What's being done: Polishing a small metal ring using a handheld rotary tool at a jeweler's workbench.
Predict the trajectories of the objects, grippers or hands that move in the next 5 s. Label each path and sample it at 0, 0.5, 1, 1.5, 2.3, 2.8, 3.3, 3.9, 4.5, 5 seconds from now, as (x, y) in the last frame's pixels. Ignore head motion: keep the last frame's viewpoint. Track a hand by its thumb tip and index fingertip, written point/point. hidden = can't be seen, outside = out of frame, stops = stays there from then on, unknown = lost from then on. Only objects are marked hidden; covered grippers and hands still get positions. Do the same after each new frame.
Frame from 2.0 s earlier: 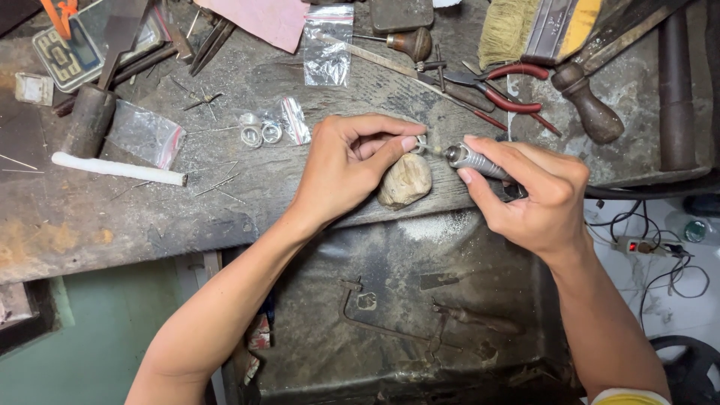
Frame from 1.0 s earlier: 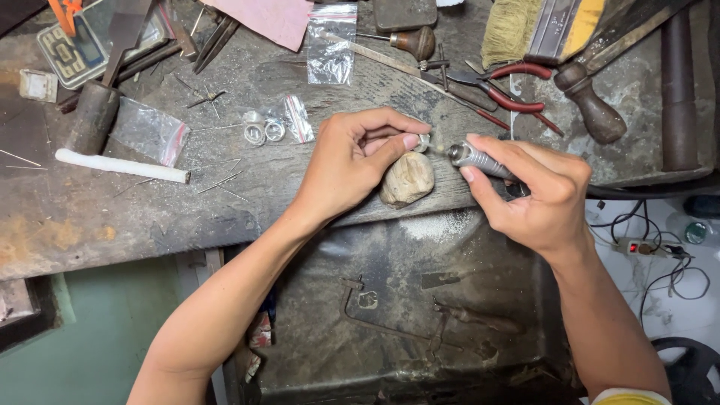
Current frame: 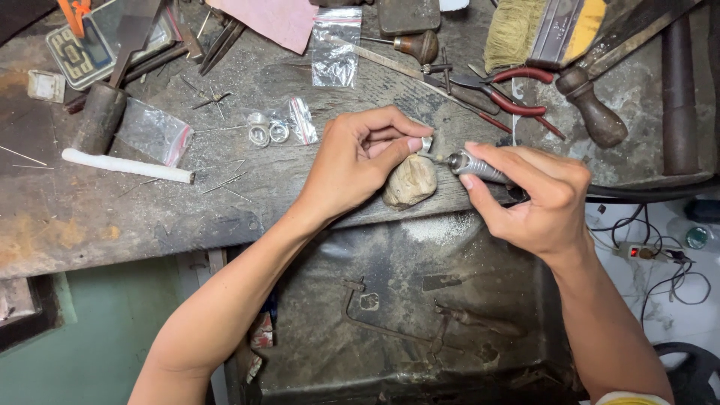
left hand: (421, 141)/(430, 137) (421, 141)/(426, 142) (422, 140)/(425, 145) (418, 139)/(425, 145) (419, 140)/(420, 147) (417, 139)/(417, 149) (417, 140)/(423, 147) (422, 142)/(429, 139) (424, 143)/(432, 135) (425, 142)/(433, 134)

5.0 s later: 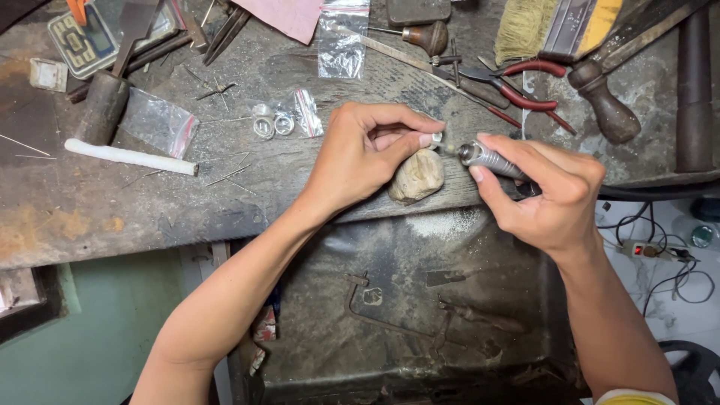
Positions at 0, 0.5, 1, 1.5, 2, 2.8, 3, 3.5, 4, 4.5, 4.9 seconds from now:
left hand: (432, 136)/(441, 127) (431, 136)/(443, 131) (431, 136)/(443, 129) (432, 135)/(444, 130) (432, 135)/(444, 130) (432, 134)/(443, 128) (432, 137)/(441, 130) (430, 135)/(437, 133) (432, 136)/(433, 135) stops

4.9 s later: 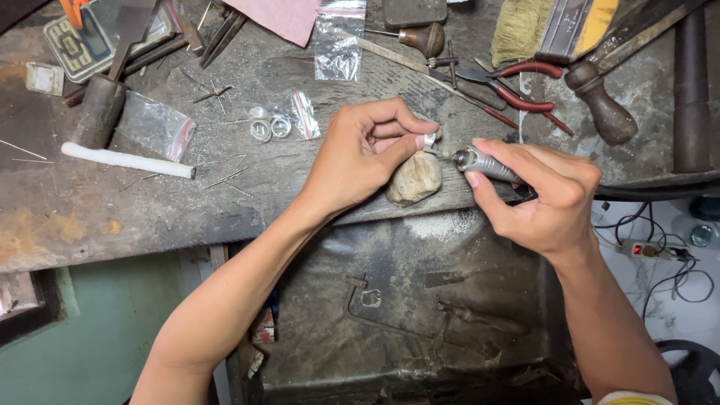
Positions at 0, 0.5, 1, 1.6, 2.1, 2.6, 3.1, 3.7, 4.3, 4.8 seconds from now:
left hand: (426, 138)/(428, 139) (425, 139)/(427, 140) (427, 141)/(438, 132) (428, 141)/(440, 125) stops

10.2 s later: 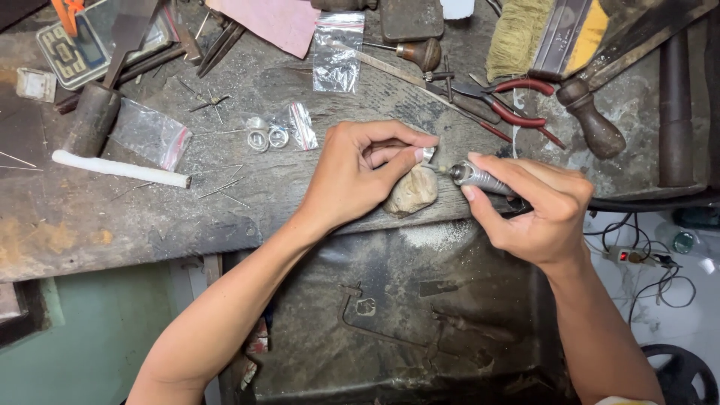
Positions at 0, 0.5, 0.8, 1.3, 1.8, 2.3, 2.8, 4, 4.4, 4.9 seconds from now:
left hand: (423, 149)/(435, 145) (423, 150)/(438, 141) (423, 151)/(437, 140) (422, 153)/(438, 141) (421, 151)/(437, 141) (421, 151)/(437, 141) (422, 150)/(438, 141) (425, 154)/(432, 121) (425, 149)/(433, 141) (422, 150)/(435, 143)
right hand: (470, 179)/(475, 159) (473, 174)/(480, 152) (474, 173)/(480, 153) (468, 178)/(474, 158) (472, 175)/(477, 155) (472, 173)/(478, 153) (468, 179)/(474, 157) (482, 172)/(489, 152) (473, 175)/(479, 158) (476, 173)/(481, 153)

